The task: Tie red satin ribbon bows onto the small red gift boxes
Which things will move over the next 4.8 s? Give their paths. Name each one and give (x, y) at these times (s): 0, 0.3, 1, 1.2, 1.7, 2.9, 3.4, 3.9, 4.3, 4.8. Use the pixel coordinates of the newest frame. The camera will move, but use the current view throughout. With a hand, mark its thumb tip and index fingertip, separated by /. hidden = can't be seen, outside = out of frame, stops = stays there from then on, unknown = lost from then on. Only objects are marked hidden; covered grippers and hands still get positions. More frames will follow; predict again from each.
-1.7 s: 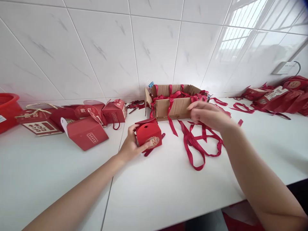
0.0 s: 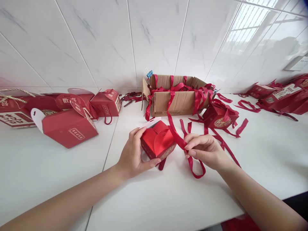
small red gift box with rounded flaps: (158, 141) (159, 141) (158, 141) (158, 141) (159, 146) (165, 153) (164, 150) (165, 153) (168, 158) (173, 169)
red satin ribbon: (187, 148) (186, 155) (183, 154) (183, 153) (183, 157) (188, 166) (182, 155) (184, 165) (186, 173) (188, 180)
left hand: (159, 159)/(146, 126) (160, 159)/(147, 128) (160, 159)/(146, 128) (160, 160)/(146, 128) (164, 170)/(149, 133) (168, 176)/(165, 149) (163, 171)/(166, 154) (164, 175)/(168, 158) (167, 182)/(172, 167) (174, 202)/(169, 159)
right hand: (190, 154)/(188, 150) (191, 164)/(191, 159) (190, 166)/(186, 157) (189, 161)/(182, 146) (184, 155)/(177, 146) (182, 165)/(173, 157) (184, 159)/(173, 153) (186, 160)/(176, 153) (184, 161)/(185, 150) (185, 169)/(187, 158)

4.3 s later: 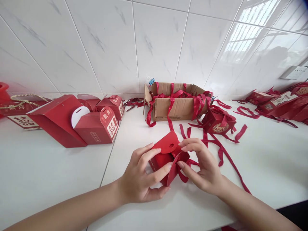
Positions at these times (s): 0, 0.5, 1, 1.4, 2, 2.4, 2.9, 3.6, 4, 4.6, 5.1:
small red gift box with rounded flaps: (167, 160) (172, 169) (174, 175) (174, 175) (173, 175) (173, 175) (175, 175) (178, 181) (179, 183) (180, 184) (183, 201)
red satin ribbon: (183, 173) (185, 181) (187, 183) (188, 183) (188, 183) (188, 183) (195, 168) (192, 189) (193, 191) (193, 191) (197, 205)
left hand: (167, 183)/(170, 167) (172, 202)/(168, 160) (177, 209)/(170, 160) (177, 211)/(170, 162) (176, 210)/(169, 160) (176, 209)/(170, 160) (176, 207)/(170, 159) (184, 218)/(170, 160) (185, 222)/(174, 164) (184, 219)/(175, 168) (170, 179)/(170, 183)
right hand: (182, 163)/(183, 151) (183, 170)/(184, 159) (182, 169)/(183, 156) (181, 168)/(183, 156) (180, 170)/(176, 167) (183, 171)/(180, 166) (218, 155)/(212, 141) (181, 157)/(188, 150) (181, 156)/(179, 146) (180, 156)/(178, 153) (178, 176)/(177, 173)

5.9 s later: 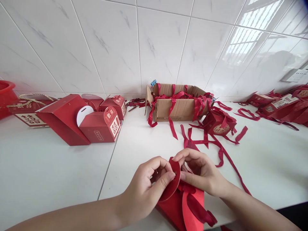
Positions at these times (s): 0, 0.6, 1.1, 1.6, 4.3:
small red gift box with rounded flaps: (181, 202) (170, 173) (170, 175) (171, 143) (170, 129)
red satin ribbon: (196, 207) (159, 148) (149, 142) (151, 133) (186, 93)
left hand: (174, 172)/(171, 180) (145, 142)/(145, 146) (128, 126)/(128, 128) (131, 125)/(127, 125) (154, 75)/(150, 48)
right hand: (179, 175)/(175, 162) (186, 160)/(177, 149) (188, 171)/(172, 152) (178, 148)/(180, 135) (186, 87)/(184, 99)

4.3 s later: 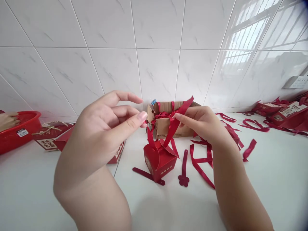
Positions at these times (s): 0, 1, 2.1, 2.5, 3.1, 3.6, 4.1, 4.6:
small red gift box with rounded flaps: (160, 159) (164, 177) (165, 179) (166, 179) (174, 182) (172, 183) (176, 182) (173, 185)
red satin ribbon: (173, 125) (177, 135) (182, 132) (185, 131) (188, 131) (188, 131) (188, 130) (185, 129)
left hand: (141, 122)/(139, 99) (145, 91)/(156, 96) (165, 98)/(166, 101) (168, 99)/(169, 103) (166, 96)/(166, 98) (167, 97)/(165, 98) (178, 99)/(176, 97) (174, 97)/(173, 97)
right hand: (176, 116)/(177, 125) (181, 116)/(171, 122) (189, 106)/(184, 105) (192, 104)/(186, 103) (194, 103)/(191, 101) (195, 103)/(191, 102) (193, 102)/(185, 103) (186, 102)/(178, 104)

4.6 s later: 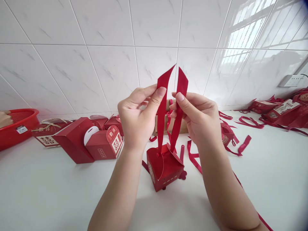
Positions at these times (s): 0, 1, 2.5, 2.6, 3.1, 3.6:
red satin ribbon: (178, 120) (178, 107) (176, 117) (173, 119) (171, 124) (171, 125)
left hand: (167, 89)/(167, 90) (185, 104)/(180, 101) (162, 119)/(170, 118) (160, 113)/(165, 111) (181, 104)/(165, 127) (179, 104)/(170, 124)
right hand: (178, 94)/(172, 98) (185, 91)/(177, 114) (179, 110)/(175, 120) (179, 114)/(175, 124) (179, 120)/(172, 124) (178, 122)/(169, 126)

